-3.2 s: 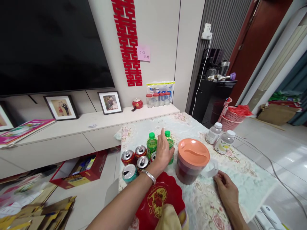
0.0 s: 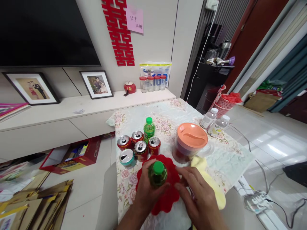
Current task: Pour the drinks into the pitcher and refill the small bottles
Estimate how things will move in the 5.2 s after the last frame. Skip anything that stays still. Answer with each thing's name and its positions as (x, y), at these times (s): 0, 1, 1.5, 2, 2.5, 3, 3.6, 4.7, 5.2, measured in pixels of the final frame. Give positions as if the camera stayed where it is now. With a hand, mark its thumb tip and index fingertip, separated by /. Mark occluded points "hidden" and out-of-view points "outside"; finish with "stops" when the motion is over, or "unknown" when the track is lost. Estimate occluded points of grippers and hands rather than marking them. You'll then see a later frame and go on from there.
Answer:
green bottle cap: (158, 167) (157, 167) (158, 167) (159, 167) (181, 172) stops
clear pitcher with orange lid: (190, 142) (190, 142) (190, 142) (190, 142) (190, 142) (190, 142) (190, 141) (196, 162) (202, 183)
right hand: (181, 180)/(176, 169) (157, 174)/(152, 166) (160, 176)/(146, 167) (165, 167)/(155, 162) (178, 167)/(180, 166) (203, 161)/(203, 166) (209, 144)/(205, 144) unknown

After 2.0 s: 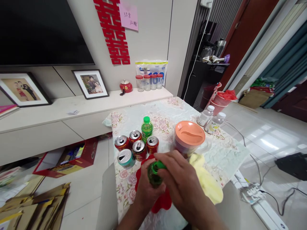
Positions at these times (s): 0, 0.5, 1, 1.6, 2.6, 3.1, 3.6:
green bottle cap: (158, 166) (180, 169) (181, 168) (181, 168) (181, 168) (181, 168) hidden
clear pitcher with orange lid: (188, 138) (188, 138) (188, 138) (188, 139) (194, 159) (200, 180) (184, 184)
right hand: (164, 166)/(153, 161) (177, 165)/(179, 164) (201, 158)/(201, 162) (207, 141)/(202, 141) unknown

